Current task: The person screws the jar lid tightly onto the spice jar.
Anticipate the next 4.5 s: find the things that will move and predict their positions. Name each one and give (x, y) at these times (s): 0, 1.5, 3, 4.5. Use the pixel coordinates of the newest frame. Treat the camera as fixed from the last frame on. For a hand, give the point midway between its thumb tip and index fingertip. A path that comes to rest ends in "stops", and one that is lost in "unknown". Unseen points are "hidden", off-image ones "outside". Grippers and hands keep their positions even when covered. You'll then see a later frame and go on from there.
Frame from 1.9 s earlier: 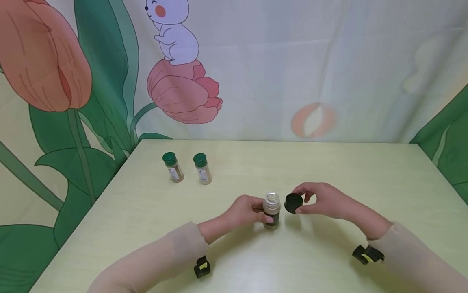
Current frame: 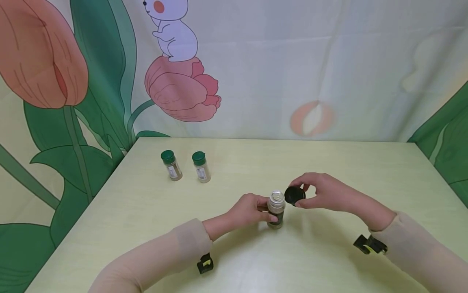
black jar lid: (295, 195) (281, 191) (279, 195) (279, 196)
right hand: (281, 192) (268, 191) stops

